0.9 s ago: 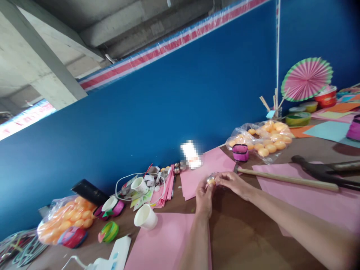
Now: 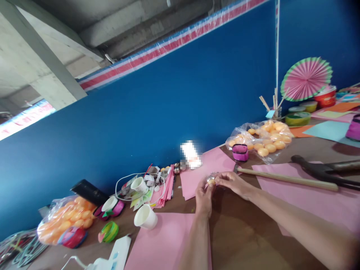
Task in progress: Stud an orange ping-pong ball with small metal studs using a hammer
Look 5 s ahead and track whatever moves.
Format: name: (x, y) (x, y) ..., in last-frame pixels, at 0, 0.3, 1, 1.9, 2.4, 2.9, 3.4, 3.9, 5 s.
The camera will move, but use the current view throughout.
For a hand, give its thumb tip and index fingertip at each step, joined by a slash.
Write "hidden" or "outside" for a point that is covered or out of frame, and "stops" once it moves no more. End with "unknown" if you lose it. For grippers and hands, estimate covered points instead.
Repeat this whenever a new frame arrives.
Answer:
right hand: (217, 180)/(216, 184) (217, 180)/(217, 184) (217, 181)/(217, 180) (217, 179)/(215, 177) (216, 179)/(212, 179) (216, 179)/(211, 179) (215, 179)/(213, 182) (216, 180)/(213, 181) (215, 178)/(213, 178)

